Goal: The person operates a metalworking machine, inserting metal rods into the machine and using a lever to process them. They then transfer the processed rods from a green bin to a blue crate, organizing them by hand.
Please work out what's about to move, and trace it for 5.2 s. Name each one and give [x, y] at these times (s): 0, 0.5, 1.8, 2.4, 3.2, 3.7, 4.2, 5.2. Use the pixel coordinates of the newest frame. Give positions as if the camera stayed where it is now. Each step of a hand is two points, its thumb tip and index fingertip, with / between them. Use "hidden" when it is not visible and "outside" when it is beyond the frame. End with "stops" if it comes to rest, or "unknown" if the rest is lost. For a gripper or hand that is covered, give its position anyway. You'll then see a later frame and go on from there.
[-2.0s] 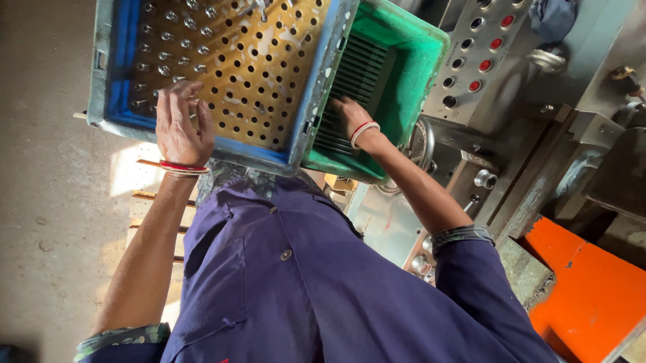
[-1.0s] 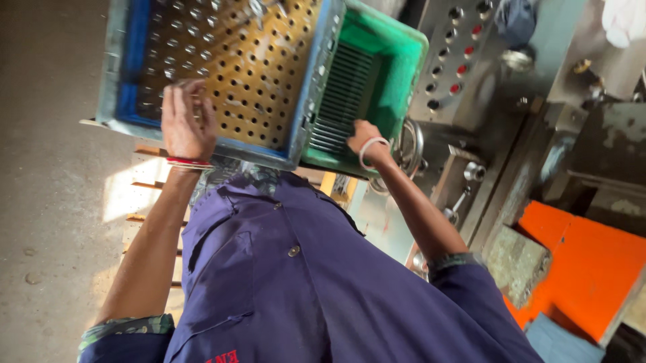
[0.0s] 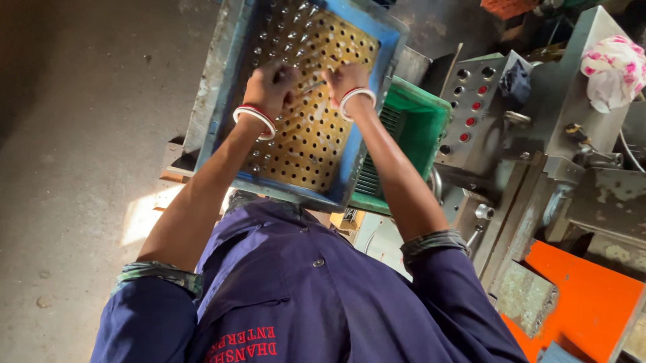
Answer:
blue crate with perforated board: [301, 96] [301, 96] [222, 23] [250, 52] [295, 86] [291, 87] [305, 97] [305, 97]
small metal clamp ring: hidden [251, 106] hidden hidden hidden hidden hidden [303, 110]
small metal key tool: hidden hidden [291, 121] [288, 150] [285, 179] [285, 180] hidden hidden
left hand: [297, 69]/[297, 70] [253, 74]/[262, 98] outside [169, 112]/[175, 131] [257, 182]/[264, 184] [137, 111]/[157, 131] [278, 117]/[283, 109] [300, 110]/[308, 120]
right hand: [316, 65]/[325, 74] [312, 77]/[313, 75] [299, 115]/[302, 117] [268, 111]/[284, 102] [295, 189]/[295, 186] [298, 190]/[296, 189] [319, 165]/[324, 157] [321, 175]/[325, 176]

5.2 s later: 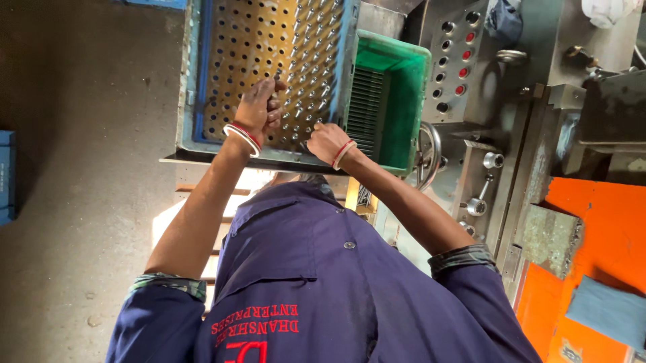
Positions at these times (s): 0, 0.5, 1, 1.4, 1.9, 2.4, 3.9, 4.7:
steel rod: [318, 124] [359, 102] [367, 124] [382, 141] [373, 151] [377, 162] [387, 188] [580, 326]
small metal clamp ring: [277, 79] [329, 99] [379, 119] [366, 122] [382, 132] [375, 143] hidden hidden
left hand: [273, 78]/[284, 89] [345, 91]/[357, 98] [370, 108]/[383, 118] [367, 110]/[377, 126] [380, 123]/[388, 131] [399, 160]/[389, 147] [441, 164]/[427, 171] outside
right hand: [311, 146]/[316, 147] [350, 111]/[353, 104] [367, 148]/[376, 142] [387, 161]/[394, 167] [370, 168]/[380, 167] [386, 192]/[380, 189] [445, 221]/[434, 228] outside

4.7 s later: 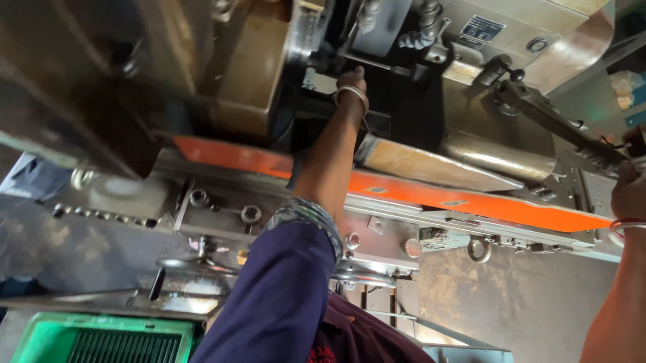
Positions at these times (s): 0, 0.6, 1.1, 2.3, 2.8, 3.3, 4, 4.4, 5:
steel rod: [364, 123] [379, 109] [351, 72] hidden hidden hidden hidden hidden hidden
steel rod: [368, 63] [363, 73] [358, 81] [384, 102] hidden hidden outside [140, 344] hidden
small metal clamp ring: [338, 54] [332, 79] hidden [356, 62] [223, 181] [51, 335] outside outside outside
left hand: [362, 50]/[364, 62] [349, 67]/[356, 70] [342, 55]/[346, 65] [389, 62]/[385, 48] [49, 202]/[36, 192] [36, 322]/[60, 335] outside outside outside
right hand: [624, 162]/[624, 170] [604, 182]/[609, 202] [619, 159]/[623, 156] [483, 215]/[499, 202] [224, 228]/[216, 193] [56, 331]/[75, 341] outside [140, 344]/[138, 348] outside

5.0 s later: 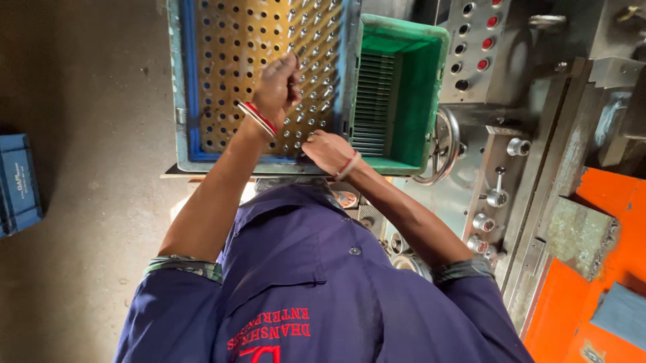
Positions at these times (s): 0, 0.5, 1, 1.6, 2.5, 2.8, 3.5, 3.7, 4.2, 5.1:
steel rod: [309, 138] [373, 90] [396, 147] [382, 143] [362, 138] [276, 111] [311, 128] [293, 111] [328, 125] [610, 210]
small metal clamp ring: [294, 58] [380, 97] [399, 121] [385, 134] hidden hidden hidden hidden hidden hidden
small metal key tool: hidden hidden hidden [404, 170] hidden hidden [372, 280] [376, 278] [365, 279] hidden
left hand: [293, 52]/[298, 64] [373, 79]/[383, 91] [401, 106]/[407, 120] [418, 139]/[395, 155] [400, 59]/[394, 84] [289, 47]/[294, 53] [338, 84]/[341, 81] [317, 62]/[318, 60] [360, 86]/[360, 86] outside
right hand: [307, 153]/[308, 152] [361, 122]/[364, 118] [395, 171]/[407, 173] [409, 187]/[411, 180] [431, 207]/[421, 227] [390, 291]/[375, 296] [376, 267]/[361, 281] [378, 265]/[364, 272] [366, 267]/[361, 274] outside

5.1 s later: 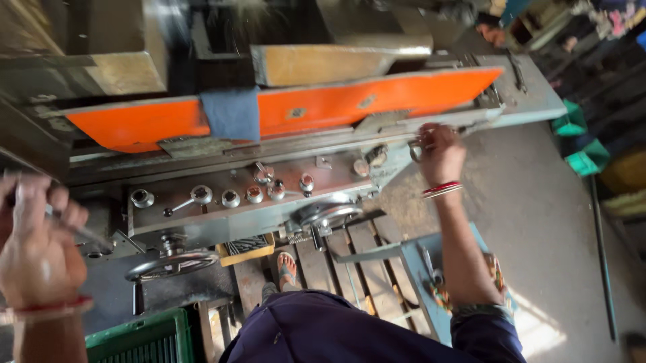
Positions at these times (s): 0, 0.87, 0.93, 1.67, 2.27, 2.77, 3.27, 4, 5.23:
steel rod: hidden hidden hidden [249, 2] [262, 10] [257, 5] [258, 5] [252, 10] [243, 18]
steel rod: [83, 232] [259, 83] [258, 88] [268, 65] [275, 46] [271, 48] [270, 46] [270, 41] [253, 8]
small metal clamp ring: hidden hidden hidden hidden [227, 12] [224, 8] [224, 11] [221, 1] [221, 30]
left hand: [30, 180]/[41, 182] [249, 12]/[249, 13] [254, 19]/[253, 19] outside/[255, 5] outside outside outside outside outside
right hand: [434, 127]/[426, 125] outside/[491, 24] outside/[491, 21] [481, 3]/[489, 16] [493, 22]/[499, 42] [493, 20]/[498, 44] [492, 13]/[497, 31] [481, 27]/[489, 51] unknown

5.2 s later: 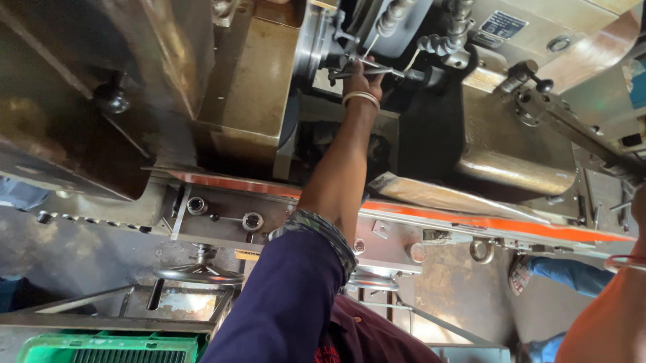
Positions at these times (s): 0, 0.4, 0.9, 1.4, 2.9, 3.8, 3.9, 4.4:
long machine clamping lever: hidden [586, 140] hidden hidden outside stops
small control lever with black knob: [232, 219] [232, 219] [232, 223] [232, 227] [237, 245] stops
steel rod: [365, 73] [367, 70] [381, 95] hidden [243, 295] [250, 286] [250, 286] [243, 288]
steel rod: [382, 68] [384, 66] [376, 75] [362, 89] hidden hidden hidden hidden
small metal clamp ring: [338, 76] [339, 76] [377, 61] hidden hidden hidden hidden hidden
small metal clamp ring: [348, 55] [355, 53] [346, 61] [331, 76] hidden hidden hidden hidden
left hand: [353, 46]/[354, 40] [350, 43]/[352, 38] [398, 70]/[401, 55] [147, 217]/[147, 216] [242, 279]/[242, 287] [231, 253]/[233, 266] [232, 251]/[234, 266] [213, 247]/[218, 260]

